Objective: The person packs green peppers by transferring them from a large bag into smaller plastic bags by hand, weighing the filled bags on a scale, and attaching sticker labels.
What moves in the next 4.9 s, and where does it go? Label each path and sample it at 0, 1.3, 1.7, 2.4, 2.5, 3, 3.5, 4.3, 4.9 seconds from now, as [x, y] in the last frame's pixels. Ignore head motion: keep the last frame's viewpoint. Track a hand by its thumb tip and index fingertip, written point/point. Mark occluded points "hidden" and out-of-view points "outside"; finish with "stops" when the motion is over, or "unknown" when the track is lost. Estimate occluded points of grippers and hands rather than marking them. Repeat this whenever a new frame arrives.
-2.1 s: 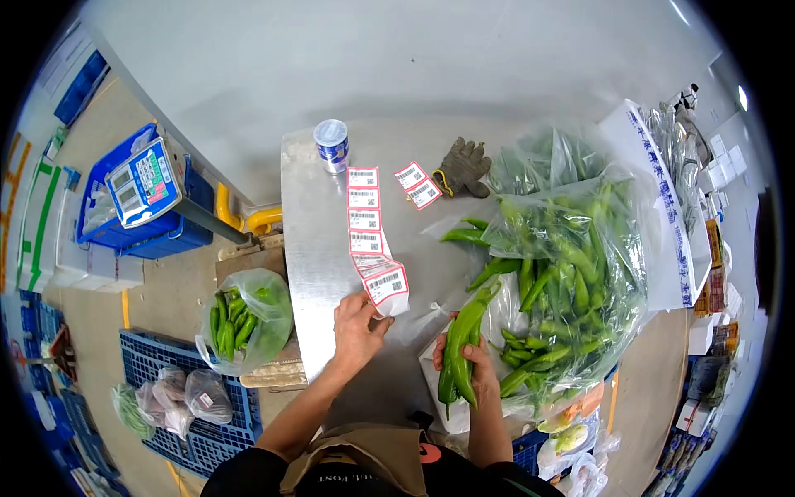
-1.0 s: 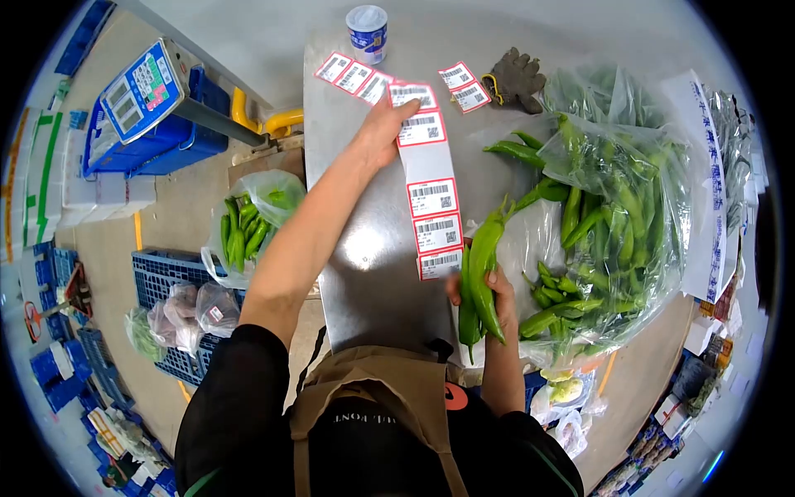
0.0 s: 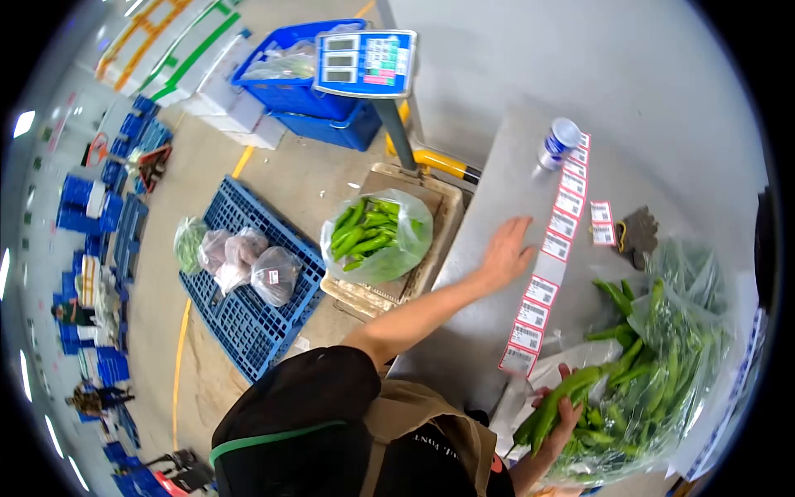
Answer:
handful of long green peppers: [555, 405] [371, 276] [366, 270] [355, 221] [355, 221] [355, 221] [363, 224] hidden hidden
small clear bag of green peppers: [376, 236] [355, 229] [348, 229] [348, 229] [348, 229] [348, 229] [354, 234] [386, 238] [386, 243]
left hand: [531, 250]/[529, 219] [314, 237]/[316, 237] [296, 244]/[300, 244] [291, 247]/[297, 248] [293, 247]/[298, 249] [289, 242]/[294, 242] [334, 262]/[344, 263] [355, 248]/[357, 246] [333, 236]/[333, 238]
right hand: [566, 398]/[578, 371] [366, 260]/[360, 271] [363, 260]/[356, 269] [357, 255]/[358, 262] [363, 268]/[361, 275] [383, 255]/[395, 253] [398, 210]/[398, 214] [354, 215]/[338, 230] [367, 231]/[373, 242]

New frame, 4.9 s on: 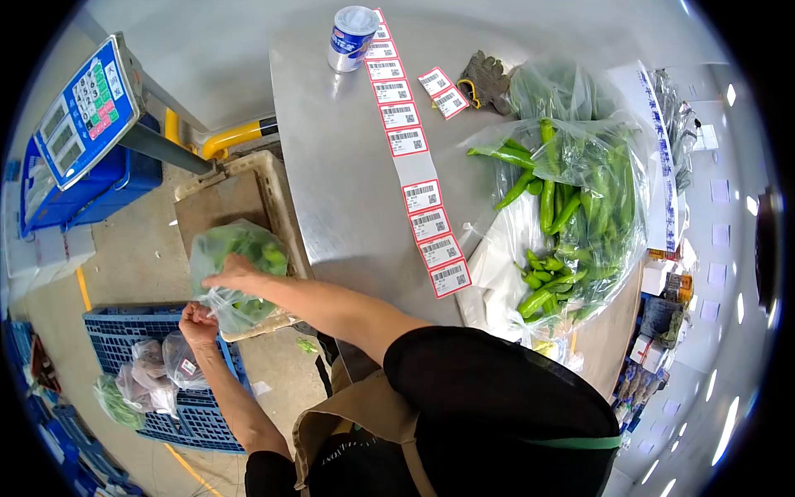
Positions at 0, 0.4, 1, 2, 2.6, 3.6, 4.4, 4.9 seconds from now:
long strip of red-bordered barcode labels: [411, 157] [411, 157] [411, 157] [411, 157] [411, 157] [401, 160] [399, 172] [403, 179]
single barcode sticker: [450, 278] [450, 278] [450, 278] [450, 278] [450, 278] [424, 291] [419, 299] [421, 304]
left hand: [191, 306]/[193, 308] [185, 288]/[184, 285] [204, 296]/[207, 287] [218, 290]/[213, 282] [429, 264]/[420, 264] [419, 265]/[408, 257] [402, 276]/[393, 267] [407, 270]/[406, 259]
right hand: [212, 278]/[226, 281] [241, 315]/[240, 312] [193, 280]/[203, 297] [391, 214]/[393, 195] [464, 238]/[469, 219] [461, 259]/[460, 237] [428, 285]/[435, 264] [424, 268]/[420, 257]

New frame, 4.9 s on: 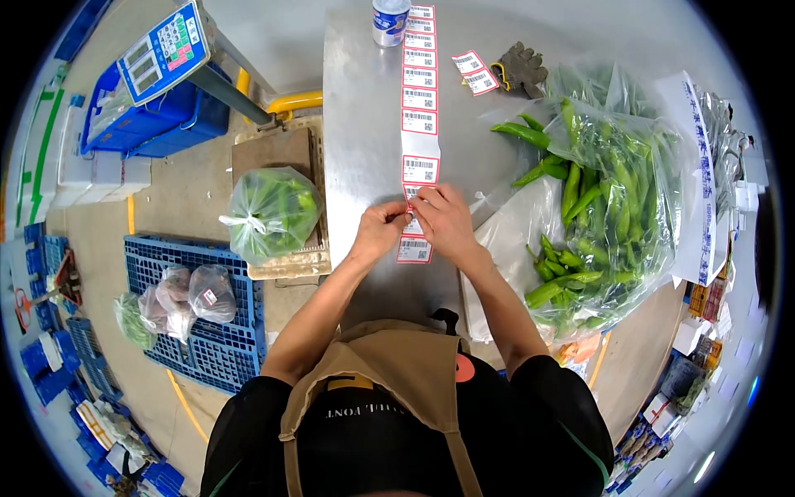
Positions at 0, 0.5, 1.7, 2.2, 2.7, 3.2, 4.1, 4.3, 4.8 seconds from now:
small clear bag of green peppers: [272, 214] [272, 214] [272, 214] [272, 214] [273, 214] [271, 217] [269, 254] [269, 307] [224, 362]
single barcode sticker: [414, 251] [414, 253] [456, 251] [263, 159] [271, 172] [261, 186] [241, 242] [230, 302] [209, 347]
left hand: [408, 217]/[411, 208] [405, 218]/[410, 206] [411, 211]/[411, 210] [297, 210]/[290, 205] [247, 226]/[231, 216] [251, 235]/[247, 238] [240, 288]/[246, 295] [221, 337]/[225, 342] [221, 377]/[220, 376]
right hand: [419, 212]/[416, 201] [424, 199]/[423, 194] [442, 242]/[439, 234] [270, 144]/[268, 139] [273, 175]/[272, 165] [258, 206]/[261, 186] [302, 236]/[299, 232] stops

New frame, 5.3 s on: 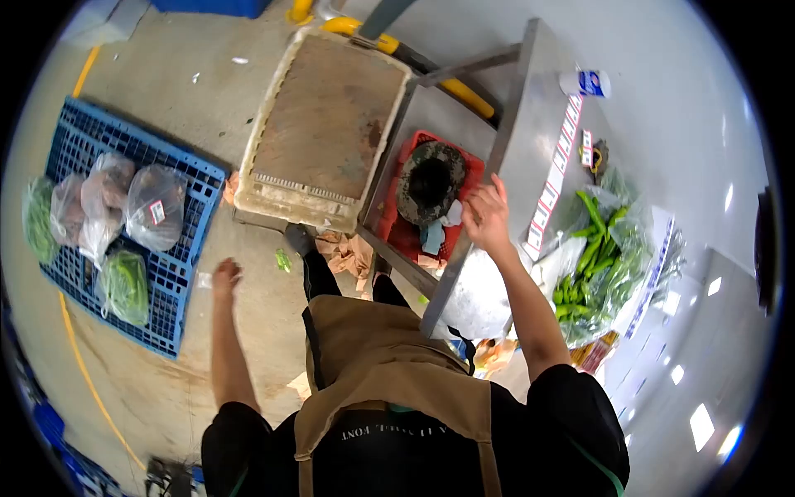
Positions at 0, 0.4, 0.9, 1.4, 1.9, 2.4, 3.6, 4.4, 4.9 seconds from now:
translucent plastic bag with handles: hidden hidden hidden hidden [487, 252] [493, 269] [508, 396] [531, 428] [539, 412]
left hand: [231, 263]/[232, 258] [409, 258]/[411, 254] [543, 371]/[541, 369] [526, 336]/[526, 339] [523, 331]/[521, 335] [523, 332]/[521, 336] [506, 375]/[501, 373] [486, 433]/[510, 422] [502, 478]/[518, 464]
right hand: [467, 205]/[467, 202] [475, 214]/[478, 216] [551, 375]/[548, 372] [488, 308]/[487, 305] [479, 258]/[478, 256] [499, 274]/[498, 273] [517, 414]/[516, 408] [549, 427]/[563, 423] [557, 321]/[576, 300]

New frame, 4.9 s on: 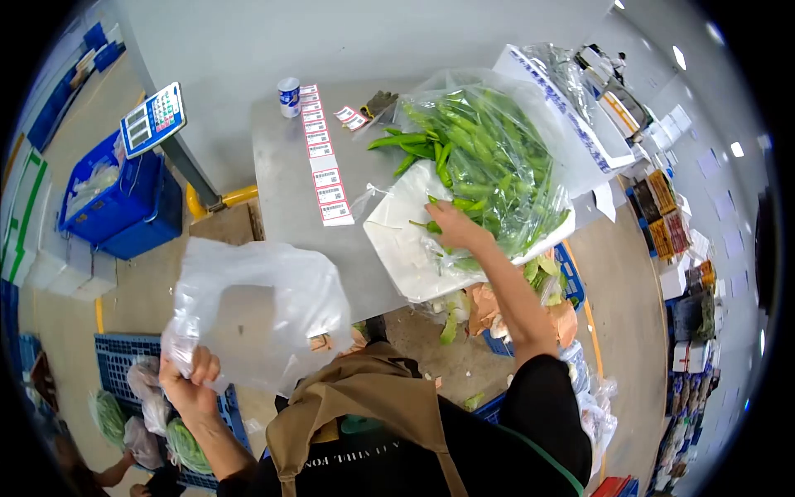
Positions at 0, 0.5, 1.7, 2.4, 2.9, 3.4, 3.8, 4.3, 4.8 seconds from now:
translucent plastic bag with handles: [258, 311] [325, 220] [310, 208] [289, 206] [314, 206] [324, 196] [315, 197] [314, 197] [298, 193]
handful of long green peppers: [445, 220] [448, 206] [455, 158] [350, 175] [306, 249] [320, 196] [317, 199] [318, 198] [296, 190]
handful of long green peppers: hidden hidden hidden hidden hidden [458, 131] [442, 143] [444, 148] [417, 134]
left hand: [183, 358]/[182, 336] [258, 265]/[256, 263] [256, 203]/[266, 216] [237, 201]/[256, 210] [226, 227]/[241, 198] [248, 200]/[263, 177] [247, 205]/[262, 186] [260, 198]/[277, 182] [247, 189]/[262, 185]
right hand: [435, 240]/[426, 205] [448, 216]/[445, 185] [454, 158]/[465, 132] [355, 176]/[361, 135] [320, 265]/[298, 243] [467, 138]/[471, 120] [445, 144]/[453, 124] [444, 143]/[448, 114] [424, 144]/[421, 121]

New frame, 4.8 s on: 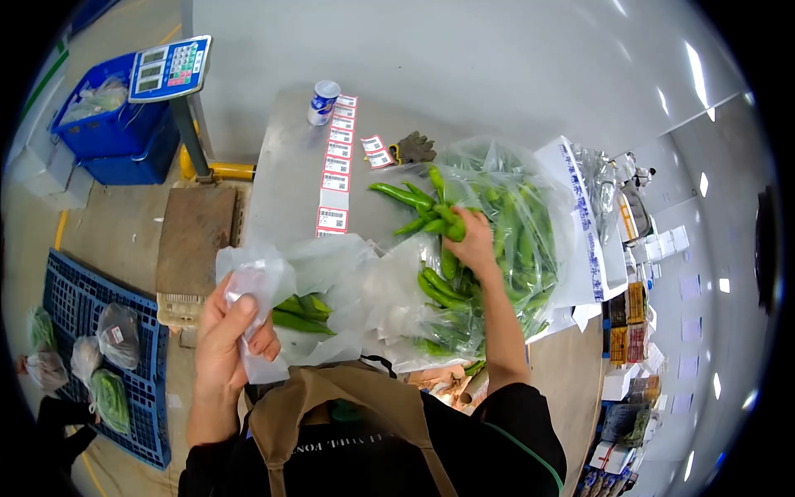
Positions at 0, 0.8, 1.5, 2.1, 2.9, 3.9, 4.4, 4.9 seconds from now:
translucent plastic bag with handles: [302, 304] [288, 300] [316, 283] [329, 285] [322, 288] [284, 297] [303, 283] [295, 280]
handful of long green peppers: [302, 314] [289, 319] [311, 305] [323, 307] [315, 311] [270, 323] [288, 301] [284, 298]
handful of long green peppers: [445, 221] [294, 282] [315, 266] [326, 266] [315, 271] hidden hidden hidden
handful of long green peppers: hidden hidden [466, 236] [467, 233] [484, 242] [292, 304] [310, 289] [303, 287]
left hand: [240, 285]/[259, 268] [179, 295]/[226, 289] [224, 271]/[268, 267] [248, 265]/[283, 258] [239, 249]/[279, 246] [181, 293]/[228, 269] [204, 269]/[254, 256] [199, 275]/[240, 261]
right hand: [447, 235]/[455, 210] [354, 288]/[343, 272] [437, 238]/[474, 205] [445, 234]/[470, 197] [475, 251]/[495, 227] [334, 327]/[311, 305] [412, 210]/[414, 177] [406, 211]/[406, 184]

